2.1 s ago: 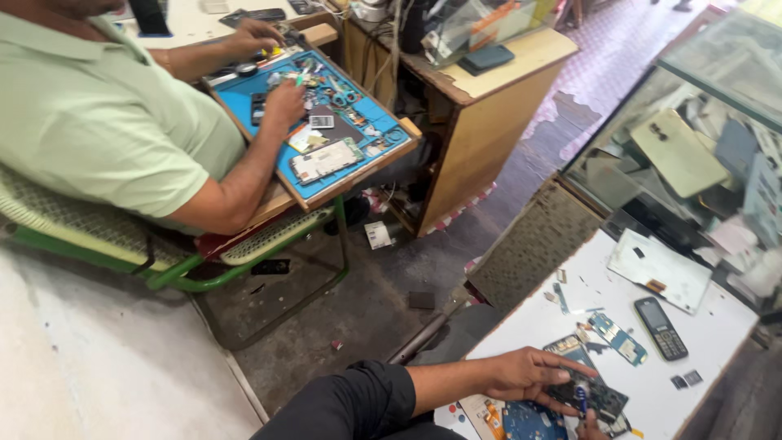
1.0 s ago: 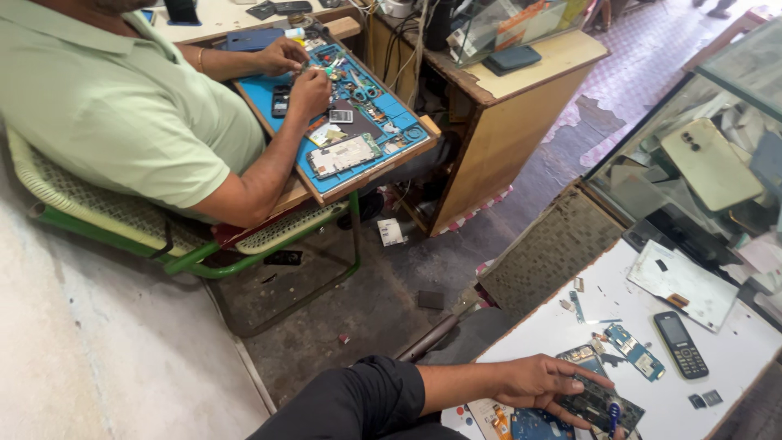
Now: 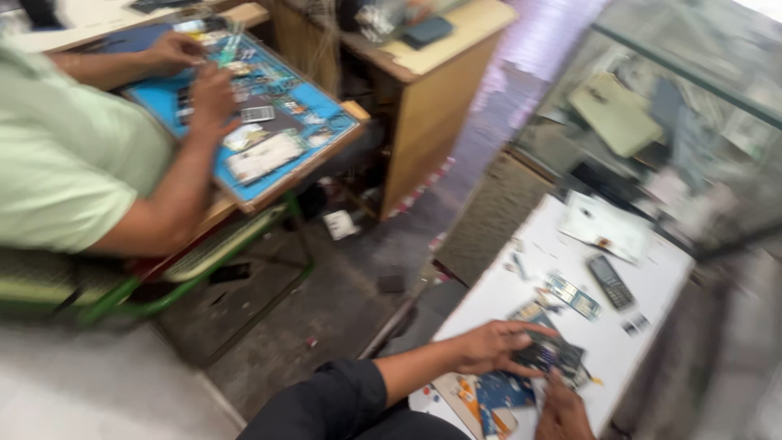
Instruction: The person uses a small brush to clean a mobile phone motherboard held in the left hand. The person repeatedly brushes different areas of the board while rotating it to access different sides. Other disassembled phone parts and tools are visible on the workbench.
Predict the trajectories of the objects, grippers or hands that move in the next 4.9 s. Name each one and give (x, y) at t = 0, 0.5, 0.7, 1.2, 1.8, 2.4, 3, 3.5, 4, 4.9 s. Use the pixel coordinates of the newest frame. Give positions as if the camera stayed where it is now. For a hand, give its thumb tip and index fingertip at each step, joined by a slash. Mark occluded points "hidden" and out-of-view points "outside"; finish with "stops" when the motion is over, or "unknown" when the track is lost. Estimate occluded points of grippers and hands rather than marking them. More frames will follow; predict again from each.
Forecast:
right hand: (547, 379)/(548, 362) (555, 396)/(560, 375) (559, 395)/(565, 373) (552, 392)/(560, 368) (557, 388)/(566, 365) (561, 391)/(571, 367) (559, 392)/(570, 368) (552, 395)/(562, 373) (550, 394)/(556, 370) (548, 392)/(557, 369)

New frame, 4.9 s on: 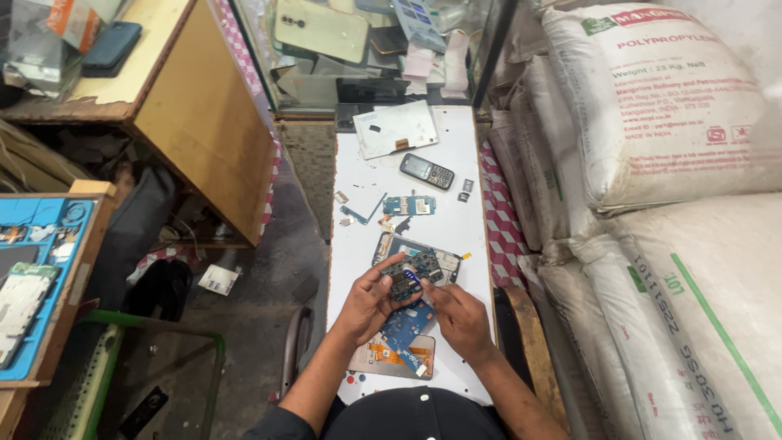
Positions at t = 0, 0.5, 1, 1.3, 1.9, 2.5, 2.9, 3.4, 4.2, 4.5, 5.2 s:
blue and red toothbrush: (423, 287) (426, 286) (438, 276) (437, 276) (436, 280) (428, 289) (428, 286) (431, 282) (432, 280) (432, 280) (416, 295)
right hand: (431, 300)/(420, 280) (434, 299)/(423, 277) (441, 292)/(437, 269) (442, 292)/(437, 271) (438, 295)/(435, 273) (429, 299)/(426, 278) (429, 298)/(425, 276) (434, 294)/(429, 273) (434, 295)/(431, 273) (434, 295)/(429, 274) (422, 307)/(414, 286)

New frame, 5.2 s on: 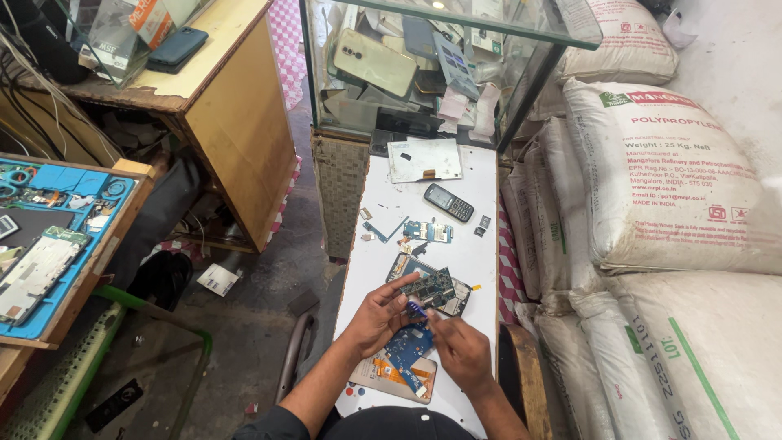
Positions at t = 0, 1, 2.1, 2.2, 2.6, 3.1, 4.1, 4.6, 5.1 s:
dark green phone motherboard: (426, 291) (424, 300) (424, 302) stops
blue and red toothbrush: (428, 317) (434, 316) (436, 322) (437, 320) (436, 321) (438, 319) (444, 314) (441, 316) (438, 316)
left hand: (405, 294)/(419, 275) (400, 290)/(409, 287) (415, 317)/(428, 288) (416, 320)/(428, 282) (418, 339)/(426, 273) (422, 342)/(431, 280) (423, 341)/(433, 284) (422, 340)/(430, 283) (422, 337)/(429, 279)
right hand: (432, 329)/(427, 307) (437, 327)/(434, 304) (439, 329)/(437, 313) (439, 328)/(438, 308) (438, 331)/(438, 309) (438, 332)/(440, 308) (441, 325)/(446, 300) (438, 328)/(441, 305) (435, 327)/(437, 304)

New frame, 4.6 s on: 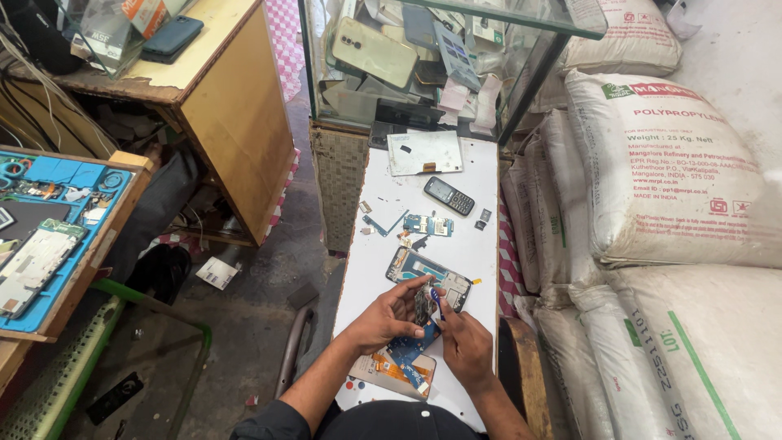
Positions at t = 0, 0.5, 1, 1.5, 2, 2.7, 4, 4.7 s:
dark green phone motherboard: (422, 306) (421, 301) (421, 301) (420, 299) (420, 295) (418, 294) (409, 279) (409, 280)
blue and red toothbrush: (441, 310) (439, 311) (442, 306) (433, 313) (432, 312) stops
left hand: (422, 335)/(431, 277) (422, 332)/(429, 273) (420, 329)/(431, 274) (420, 328)/(432, 277) (420, 327)/(435, 284) (420, 319)/(431, 284) (410, 302)/(421, 270) (410, 301)/(420, 269)
right hand: (439, 322)/(442, 300) (436, 321)/(438, 299) (440, 315)/(443, 292) (438, 323)/(432, 301) (435, 322)/(430, 301) stops

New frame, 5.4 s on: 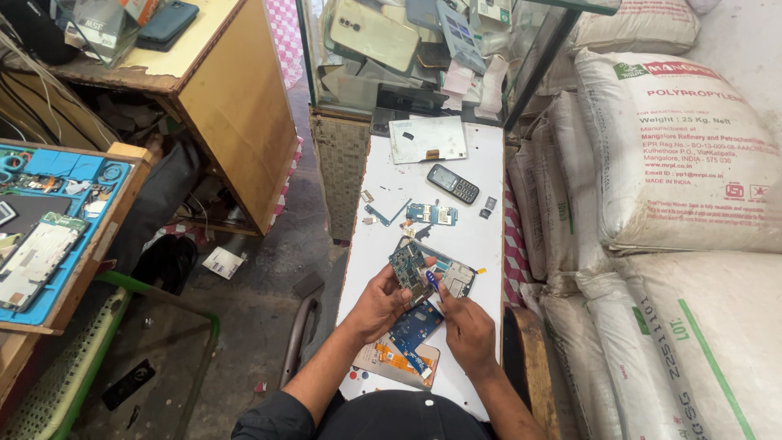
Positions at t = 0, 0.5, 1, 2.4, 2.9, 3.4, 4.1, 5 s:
left hand: (411, 292)/(423, 259) (411, 293)/(424, 259) (412, 293)/(424, 260) (413, 296)/(424, 260) (414, 297)/(423, 261) (415, 292)/(425, 260) (407, 280)/(421, 257) (400, 276)/(420, 258)

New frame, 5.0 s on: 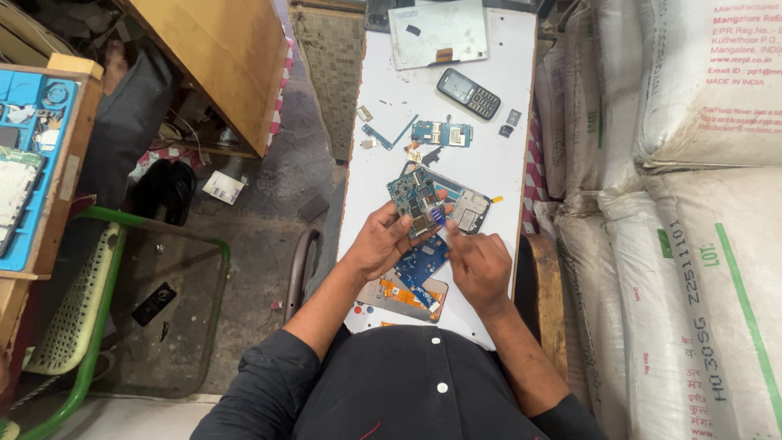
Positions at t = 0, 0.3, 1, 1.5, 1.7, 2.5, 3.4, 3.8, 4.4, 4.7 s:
dark green phone motherboard: (415, 205) (416, 204) (410, 198) (413, 201) (412, 202) (417, 205) (394, 194) stops
blue and red toothbrush: (447, 227) (443, 236) (452, 229) (455, 227) (459, 222) (449, 223) (474, 221) (472, 219) stops
left hand: (410, 216)/(433, 193) (407, 216)/(432, 195) (405, 213)/(427, 189) (408, 206)/(422, 191) (408, 206)/(421, 192) (415, 215)/(426, 192) (394, 200)/(402, 175) (387, 197)/(394, 173) (386, 193)/(396, 175) (391, 195)/(402, 177)
right hand: (448, 241)/(446, 219) (444, 241)/(442, 227) (450, 236)/(451, 218) (453, 235)/(457, 215) (458, 231)/(460, 208) (451, 235)/(450, 215) (468, 231)/(474, 214) stops

